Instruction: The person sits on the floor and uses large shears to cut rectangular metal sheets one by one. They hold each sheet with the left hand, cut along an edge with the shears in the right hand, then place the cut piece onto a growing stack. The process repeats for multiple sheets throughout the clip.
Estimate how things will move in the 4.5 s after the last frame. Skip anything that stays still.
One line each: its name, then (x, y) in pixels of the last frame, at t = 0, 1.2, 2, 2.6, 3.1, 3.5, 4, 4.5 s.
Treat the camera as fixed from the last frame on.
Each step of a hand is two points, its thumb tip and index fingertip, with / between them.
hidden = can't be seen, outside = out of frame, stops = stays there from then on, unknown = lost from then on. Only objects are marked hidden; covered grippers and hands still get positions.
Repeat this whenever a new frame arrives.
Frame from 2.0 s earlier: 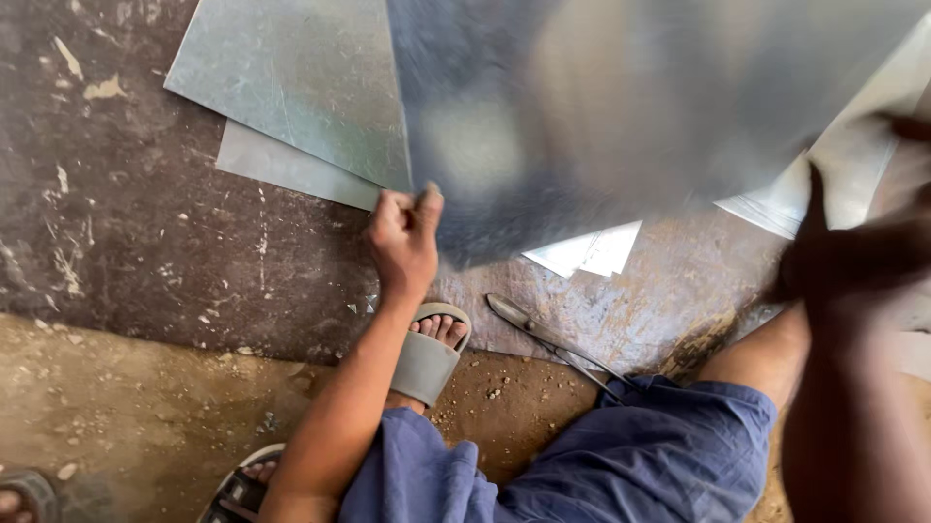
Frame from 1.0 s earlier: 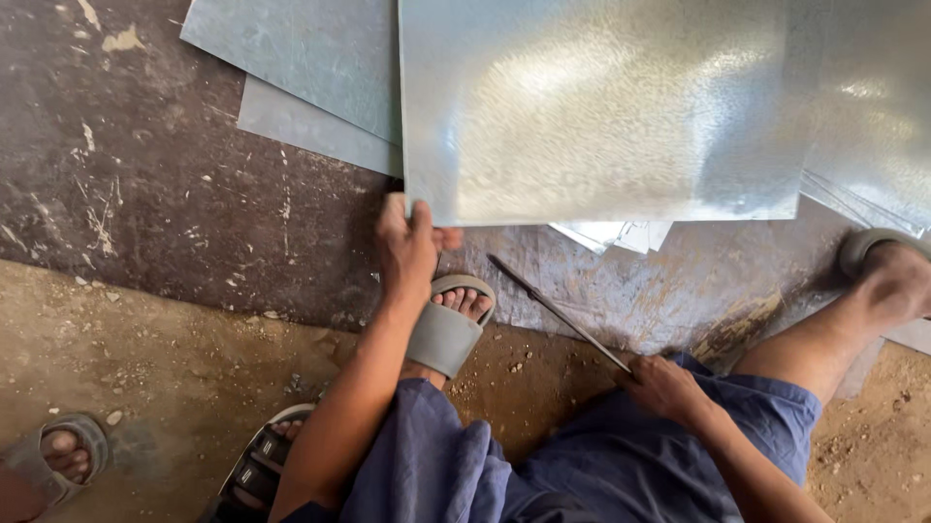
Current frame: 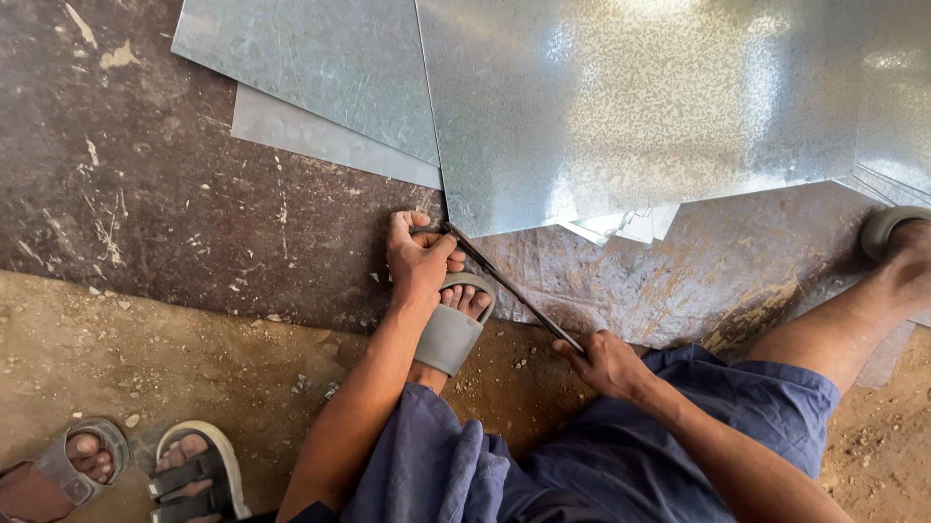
large metal shears: (512, 289) (575, 297) (575, 297) (575, 297) (575, 297) (575, 297) (566, 289) (569, 305)
shiny rectangular metal sheet: (640, 87) (725, 21) outside outside (900, 36) stops
shiny rectangular metal sheet: (320, 65) (320, 65) (320, 65) (320, 65) (320, 65) (585, 2) (605, 20) (613, 45)
left hand: (451, 235)/(428, 220) (400, 225)/(415, 220) (385, 190)/(398, 159) (408, 231)/(417, 213) (436, 236)/(443, 221) (399, 221)/(405, 207) (410, 204)/(398, 185) (441, 216)/(441, 211)
right hand: (553, 344)/(581, 362) (781, 140)/(818, 171) outside/(921, 305) outside (623, 238)/(625, 225) (718, 207)/(726, 224) (608, 342)/(618, 321) (607, 369)/(604, 355)

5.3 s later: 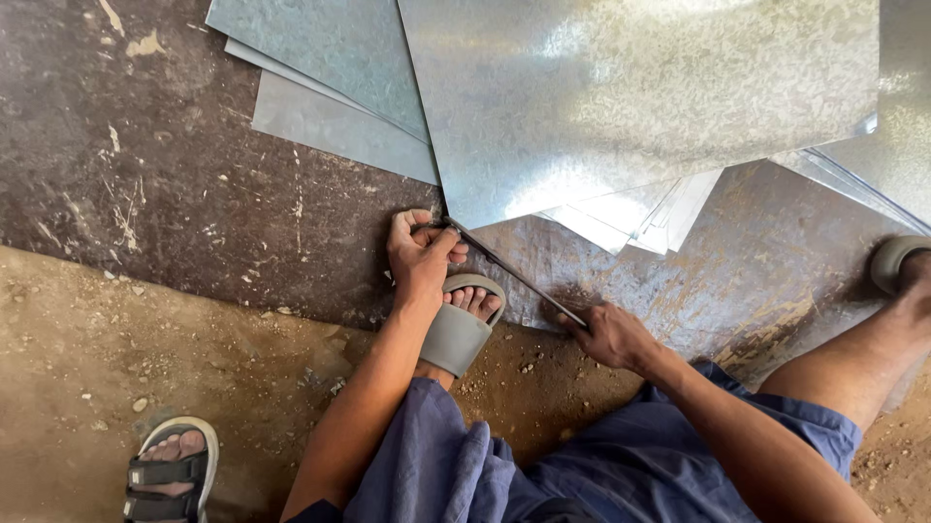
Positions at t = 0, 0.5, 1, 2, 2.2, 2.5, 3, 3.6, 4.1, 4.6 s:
large metal shears: (516, 273) (585, 318) (586, 315) (575, 310) (589, 324) (585, 333) (562, 312) (532, 287) (530, 286) (607, 327)
shiny rectangular metal sheet: (640, 73) (648, 80) (648, 39) (540, 47) (553, 53) (642, 66) (639, 63) (644, 82) stops
left hand: (452, 229)/(431, 215) (400, 241)/(381, 232) (495, 202)/(501, 185) (479, 187)/(467, 154) (501, 216)/(482, 208) (441, 174)/(437, 168) (475, 223)/(468, 212) (466, 241)/(446, 216) (461, 245)/(440, 223) (453, 228)/(425, 205)
right hand: (556, 313)/(579, 341) (628, 324)/(642, 314) (660, 186)/(659, 168) (631, 357)/(636, 349) (642, 382)/(647, 381) (636, 406)/(641, 407) (625, 369)/(640, 374) (587, 342)/(592, 349) (591, 344)/(625, 371) (651, 308)/(657, 303)

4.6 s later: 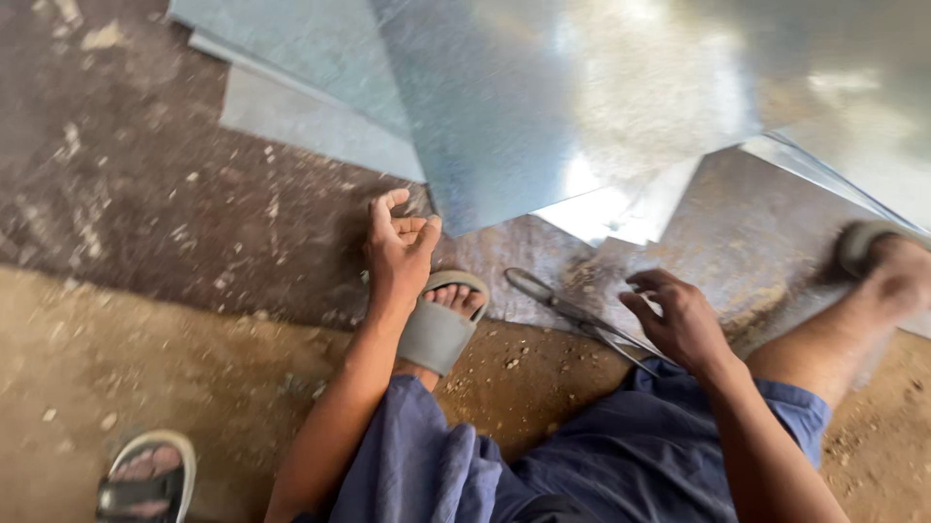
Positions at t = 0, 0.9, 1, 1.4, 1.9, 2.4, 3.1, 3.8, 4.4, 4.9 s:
large metal shears: (575, 312) (575, 312) (575, 312) (575, 312) (575, 312) (575, 312) (575, 312) (571, 310) (538, 309) (487, 279)
shiny rectangular metal sheet: (611, 73) (476, 163) (476, 163) (590, 149) outside (886, 60) stops
shiny rectangular metal sheet: (313, 44) (313, 44) (313, 44) (313, 44) (313, 44) (313, 44) (521, 37) (609, 44) (613, 72) (621, 82)
left hand: (431, 225)/(401, 202) (253, 264)/(253, 247) (244, 282)/(242, 254) (193, 239)/(230, 233) (375, 229)/(387, 200) (394, 233)/(403, 209) (403, 226)/(408, 208) (390, 179)/(388, 171) (423, 226)/(424, 220) (421, 230)/(397, 211)
right hand: (629, 298)/(635, 294) (697, 165)/(704, 174) (686, 176)/(687, 195) (818, 275)/(826, 296) (927, 152)/outside (738, 176)/(721, 184) (680, 227)/(683, 239) (611, 352)/(620, 348) (593, 365)/(608, 369) (535, 327)/(545, 346)

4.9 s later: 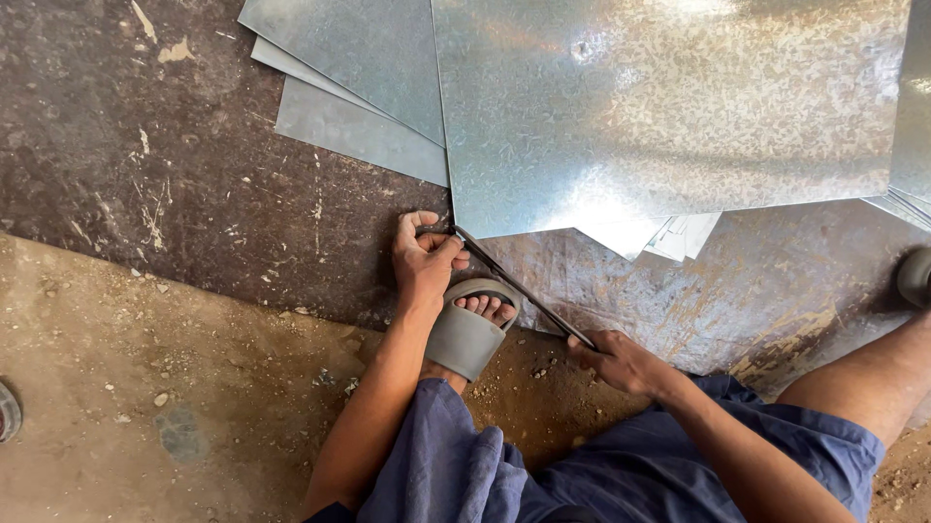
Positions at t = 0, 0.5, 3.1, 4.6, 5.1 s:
large metal shears: (521, 288) (542, 304) hidden (571, 306) (538, 261)
shiny rectangular metal sheet: (669, 94) (668, 82) (665, 78) (676, 66) (653, 80)
left hand: (458, 237)/(435, 217) (438, 250)/(418, 231) (455, 191)/(453, 183) (436, 248)/(420, 235) (492, 187)/(464, 174)
right hand: (567, 339)/(575, 358) (594, 351)/(626, 374) unknown

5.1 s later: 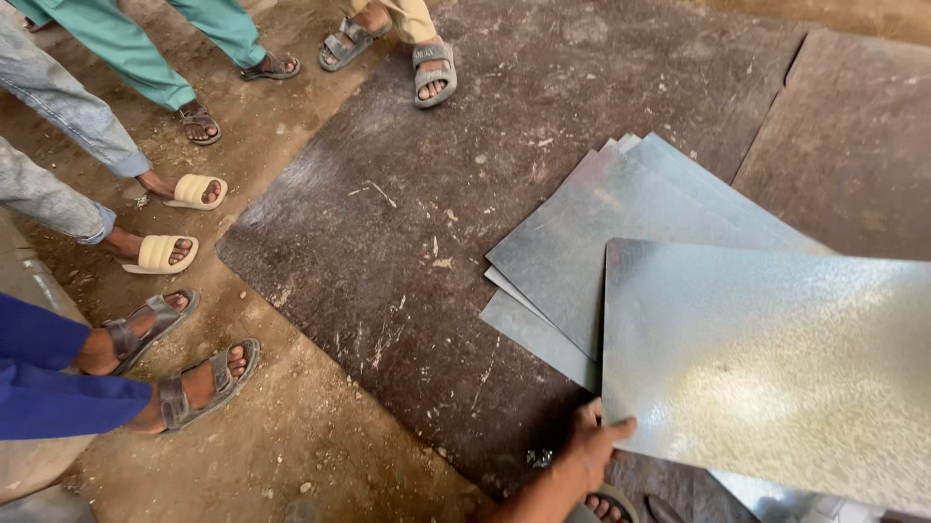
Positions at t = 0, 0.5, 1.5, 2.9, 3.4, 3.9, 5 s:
shiny rectangular metal sheet: (786, 370) (693, 402) outside hidden hidden hidden hidden
left hand: (627, 419)/(601, 402) (460, 391)/(477, 391) (591, 438)/(602, 429) (533, 313)/(514, 273) (458, 371)/(317, 272) (592, 336)/(599, 317) (605, 357)/(597, 332)

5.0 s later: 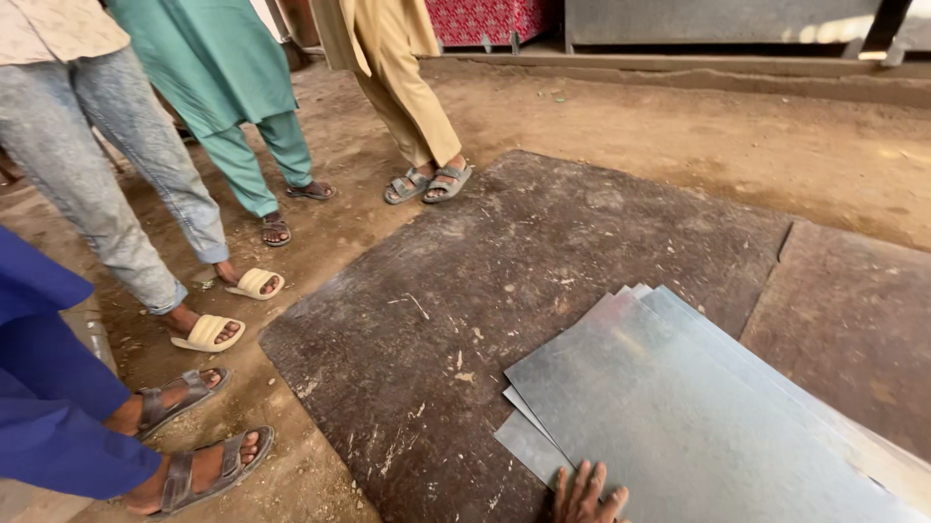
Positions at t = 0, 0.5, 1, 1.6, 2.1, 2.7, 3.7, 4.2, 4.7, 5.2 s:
shiny rectangular metal sheet: (713, 436) (766, 475) (799, 499) outside outside outside outside outside outside outside
left hand: (635, 517)/(627, 487) (627, 504)/(620, 488) (622, 519)/(614, 511) outside outside outside outside outside outside outside

